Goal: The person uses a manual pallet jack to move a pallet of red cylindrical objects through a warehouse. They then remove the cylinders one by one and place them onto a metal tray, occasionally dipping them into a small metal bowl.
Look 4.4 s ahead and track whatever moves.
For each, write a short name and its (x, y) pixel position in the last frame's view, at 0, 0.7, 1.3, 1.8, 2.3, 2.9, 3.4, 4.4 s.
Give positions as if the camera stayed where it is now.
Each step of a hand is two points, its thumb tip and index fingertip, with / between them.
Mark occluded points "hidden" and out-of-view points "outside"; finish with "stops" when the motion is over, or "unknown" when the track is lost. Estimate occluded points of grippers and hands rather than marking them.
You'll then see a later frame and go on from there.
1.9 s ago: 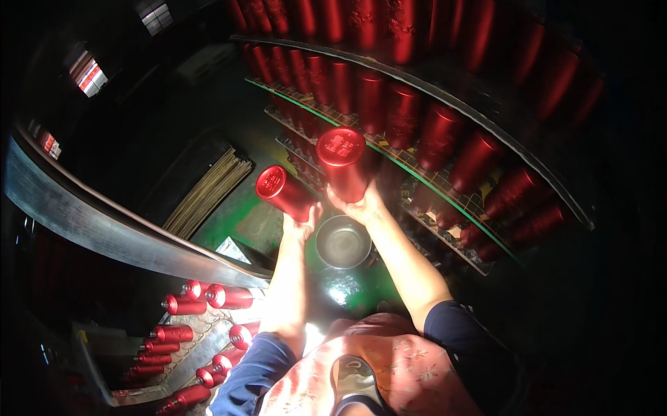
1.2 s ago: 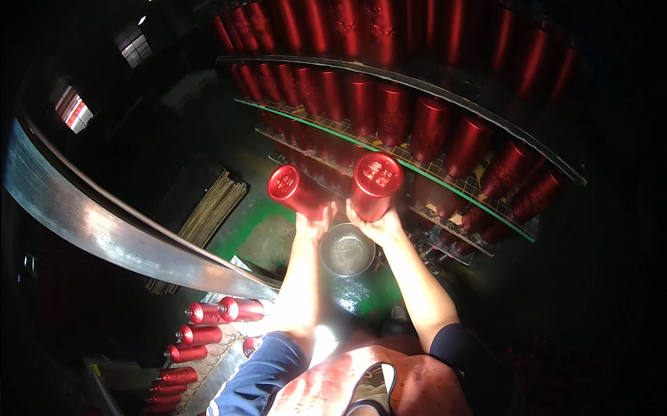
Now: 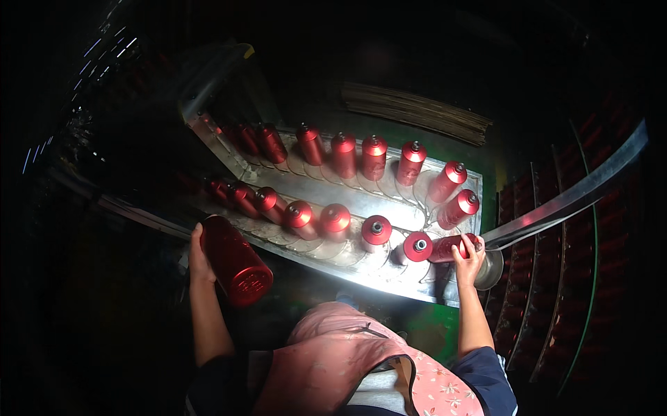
red metallic bottle: (235, 260) (201, 180) (229, 190) hidden hidden hidden hidden hidden
red metallic bottle: (453, 248) (367, 219) (367, 219) hidden hidden hidden hidden hidden
left hand: (198, 225)/(215, 220) (203, 171)/(193, 162) (234, 197)/(230, 189) (504, 325)/(518, 323) unknown
right hand: (457, 249)/(466, 235) (482, 239)/(484, 224) (489, 301)/(494, 285) outside unknown

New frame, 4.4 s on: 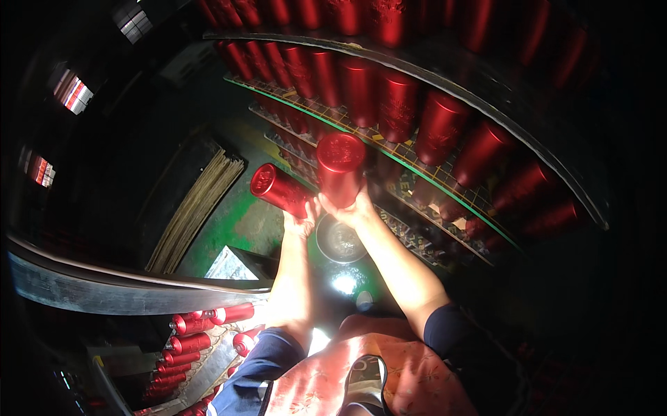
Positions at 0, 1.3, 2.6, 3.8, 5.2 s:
red metallic bottle: (281, 190) (269, 414) (202, 372) hidden hidden
red metallic bottle: (341, 168) (362, 363) (211, 362) hidden hidden
red metallic bottle: hidden hidden hidden outside (367, 336)
red metallic bottle: hidden hidden hidden outside (427, 386)
left hand: (282, 196)/(305, 190) (236, 414)/(245, 405) (204, 380)/(198, 371) outside (353, 345)/(359, 325)
right hand: (359, 169)/(334, 174) (355, 348)/(339, 353) (206, 365)/(197, 361) outside (451, 393)/(456, 380)

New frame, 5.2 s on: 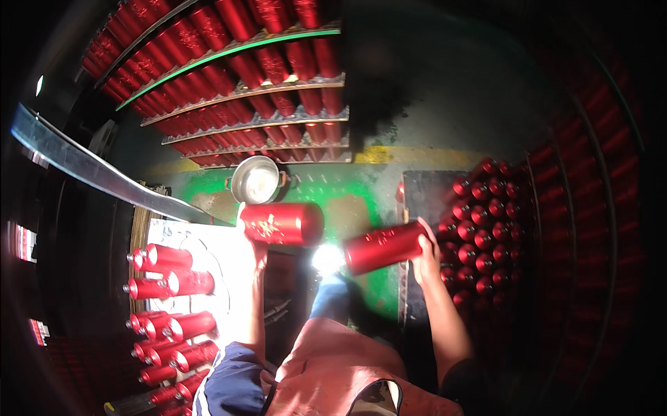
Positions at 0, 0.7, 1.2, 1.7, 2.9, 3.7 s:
red metallic bottle: (281, 224) (180, 146) (215, 169) (405, 173) (422, 173) (422, 173)
red metallic bottle: (386, 246) (220, 110) (322, 181) (431, 203) stops
red metallic bottle: hidden hidden hidden (449, 225) (449, 228) (293, 181)
red metallic bottle: hidden hidden hidden (451, 245) (448, 255) (377, 199)
left hand: (241, 215)/(248, 200) (178, 154)/(198, 140) (218, 165)/(231, 158) (408, 174)/(408, 160) (452, 241)/(447, 224) (264, 177)/(258, 170)
right hand: (420, 237)/(417, 221) (238, 113)/(217, 121) (354, 163)/(336, 165) (420, 206)/(423, 194) (431, 260)/(443, 250) (402, 195)/(400, 184)

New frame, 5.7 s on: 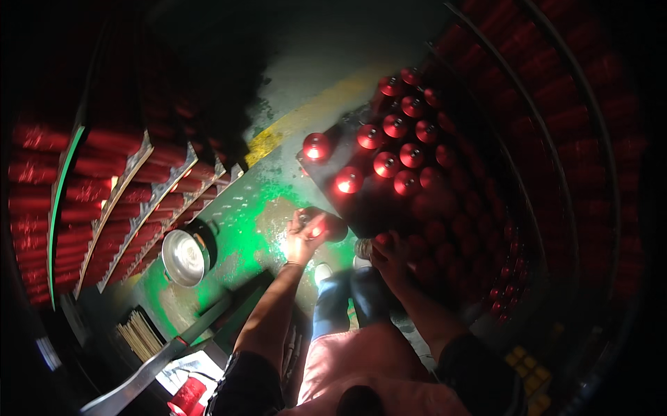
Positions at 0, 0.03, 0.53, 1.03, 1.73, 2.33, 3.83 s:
red metallic bottle: (325, 227) (326, 222) (352, 208) (354, 208) (354, 208) hidden hidden
red metallic bottle: (384, 245) (385, 240) (384, 231) (383, 231) (383, 231) hidden hidden
red metallic bottle: (415, 248) (415, 248) (415, 248) (413, 246) (384, 277) (146, 301) (120, 305)
red metallic bottle: (426, 271) (426, 271) (426, 271) (424, 269) (424, 292) (196, 262) (106, 264)
left hand: (318, 233)/(316, 214) (329, 233)/(331, 214) (357, 223)/(367, 211) (408, 262)/(414, 244) (385, 287)/(382, 268) (143, 319)/(145, 302) (124, 304)/(123, 288)
right hand: (375, 254)/(374, 241) (377, 251)/(375, 239) (372, 241)/(376, 229) (406, 274)/(420, 263) (420, 298)/(431, 282) (209, 231)/(202, 229) (113, 273)/(110, 267)

